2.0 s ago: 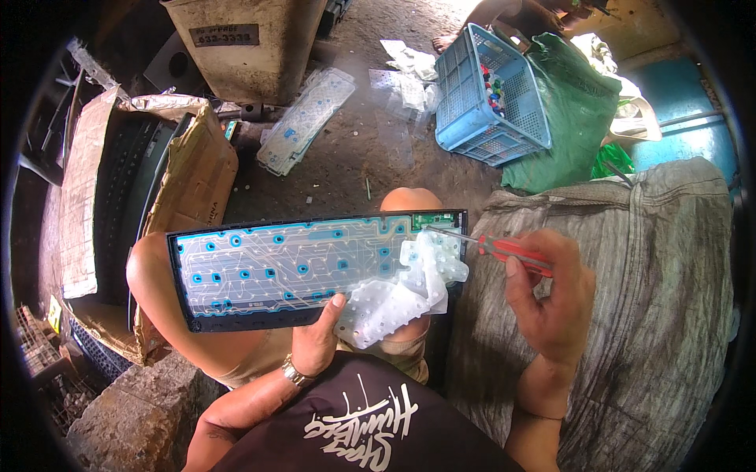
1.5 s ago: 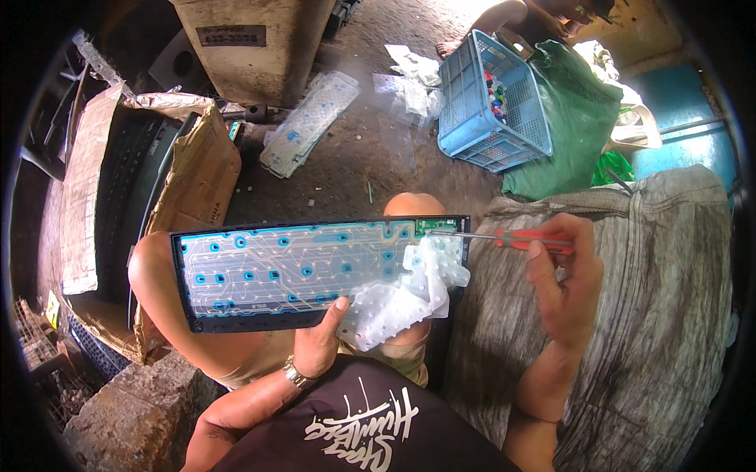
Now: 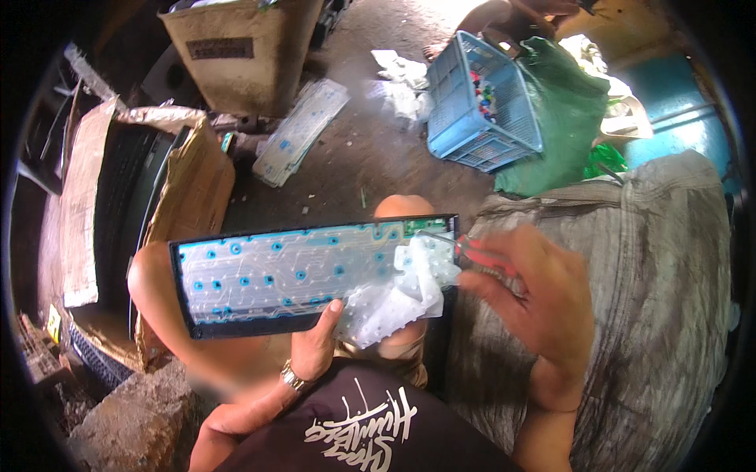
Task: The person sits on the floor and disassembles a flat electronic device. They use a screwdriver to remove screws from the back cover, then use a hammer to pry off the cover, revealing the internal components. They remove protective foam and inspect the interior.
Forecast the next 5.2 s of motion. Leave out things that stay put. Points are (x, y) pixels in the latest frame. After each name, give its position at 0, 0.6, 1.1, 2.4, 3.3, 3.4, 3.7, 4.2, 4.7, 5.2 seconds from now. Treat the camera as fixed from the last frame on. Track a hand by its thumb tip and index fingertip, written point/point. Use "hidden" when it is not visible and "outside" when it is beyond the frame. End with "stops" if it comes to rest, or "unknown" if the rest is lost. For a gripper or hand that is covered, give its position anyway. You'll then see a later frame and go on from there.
black keyboard base with metal plate: (314, 275) (302, 270) (331, 291) (352, 288) (337, 289) (337, 289) (335, 284) (332, 282) (316, 273) (316, 273)
red-handled screwdriver: (472, 251) (478, 250) (483, 248) (529, 241) (508, 235) (506, 233) (518, 234) (537, 236) (557, 238) (600, 256)
white rubber keypad sheet: (399, 293) (399, 293) (399, 293) (399, 293) (399, 293) (399, 293) (399, 293) (399, 293) (399, 293) (412, 273)
left hand: (332, 301)/(333, 295) (323, 296)/(323, 288) (357, 389)/(358, 356) (443, 230)/(463, 210) (442, 239)/(453, 230) (441, 241)/(453, 231) (444, 237)/(455, 227) (451, 239)/(455, 225) (421, 233)/(428, 218) (432, 209)/(426, 197)
right hand: (473, 270)/(487, 256) (454, 264)/(453, 232) (473, 253)/(484, 221) (535, 249)/(547, 224) (507, 241)/(528, 232) (506, 240)/(529, 235) (505, 251)/(521, 246) (506, 255)/(521, 238) (568, 256)/(575, 234) (617, 288)/(616, 269)

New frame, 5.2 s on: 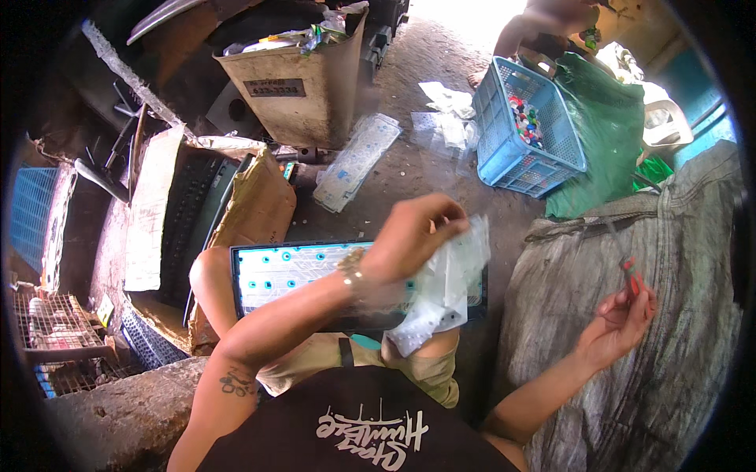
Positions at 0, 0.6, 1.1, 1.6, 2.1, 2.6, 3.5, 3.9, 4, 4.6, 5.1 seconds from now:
black keyboard base with metal plate: (354, 287) (354, 287) (354, 287) (354, 287) (354, 287) (362, 285) (364, 285) stops
red-handled screwdriver: (628, 267) (499, 296) hidden hidden hidden hidden (493, 300) (484, 310) (484, 308) (511, 288) (469, 275)
white rubber keypad sheet: (443, 287) (443, 301) (541, 75) (455, 158) stops
small metal bracket: hidden (412, 214) (279, 222) (270, 208) hidden hidden hidden hidden hidden hidden hidden
left hand: (459, 227)/(456, 216) (409, 213)/(419, 210) (274, 225)/(289, 218) (268, 210)/(275, 201) (274, 111)/(272, 100) (356, 318)/(380, 263) (362, 319)/(372, 251) (384, 313)/(372, 247) (389, 306)/(375, 245) (390, 295)/(379, 245) (387, 292)/(378, 248)
right hand: (647, 299)/(646, 280) (461, 290)/(476, 284) outside (525, 197)/(523, 195) (523, 280)/(525, 278) (471, 282)/(479, 254) (471, 295)/(481, 269) (465, 305)/(479, 274) (463, 304)/(479, 269) (486, 282)/(501, 260) (447, 268)/(454, 244)

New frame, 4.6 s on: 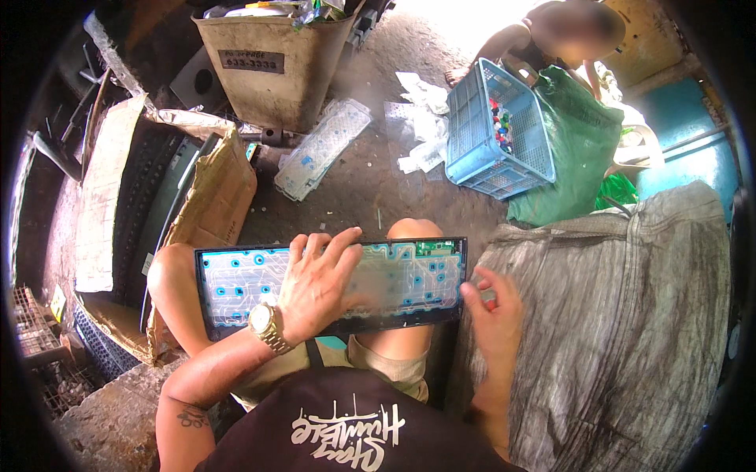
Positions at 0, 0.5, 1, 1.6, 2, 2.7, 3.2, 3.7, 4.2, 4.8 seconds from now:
red-handled screwdriver: (487, 297) (448, 284) (439, 270) (429, 272) (435, 265) (458, 326) (507, 292) (529, 295) (532, 298) (484, 283)
clear circuit membrane with blue dots: (354, 283) (354, 283) (352, 285) (352, 285) (352, 286) (342, 313) (353, 316) (406, 261) (400, 261) (410, 230)
left hand: (364, 300)/(357, 248) (361, 297)/(355, 251) (365, 300)/(356, 251) (364, 293)/(354, 257) (362, 291)/(353, 260) (284, 289)/(286, 282) (277, 313)/(284, 309) (327, 238)/(335, 245) (292, 202)/(302, 213) (423, 217)/(425, 215)
right hand: (462, 290)/(478, 269) (427, 276)/(435, 252) (410, 270)/(418, 246) (407, 269)/(418, 245) (411, 263)/(418, 252) (438, 319)/(441, 309) (478, 278)/(490, 271) (511, 272)/(515, 270) (514, 277)/(516, 285) (458, 261)/(459, 269)

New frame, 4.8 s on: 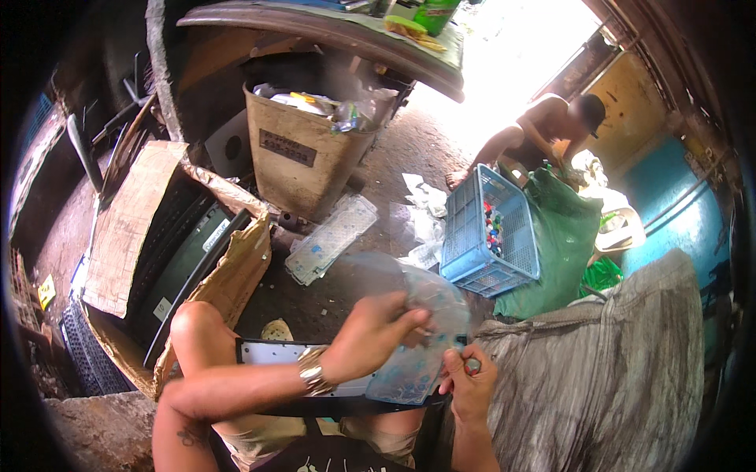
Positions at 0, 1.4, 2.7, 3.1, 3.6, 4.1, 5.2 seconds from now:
black keyboard base with metal plate: (343, 380) (425, 355) (388, 458) (389, 461) (367, 391) (328, 366) (340, 370)
red-handled screwdriver: (470, 367) hidden (506, 430) (505, 431) (487, 407) (533, 428) (479, 397)
clear circuit membrane with blue dots: (413, 324) (338, 246) (334, 233) (331, 228) (342, 239) stops
left hand: (425, 315)/(426, 313) (364, 261)/(364, 259) (321, 269)/(309, 240) (323, 265)/(310, 237) (337, 264)/(338, 291) (275, 339)/(272, 317) (254, 306)/(254, 296)
right hand: (449, 350)/(449, 357) (474, 353)/(501, 330) (481, 428)/(520, 402) (480, 431)/(516, 403) (468, 396)/(502, 376) (533, 405)/(532, 399) (461, 385)/(475, 364)

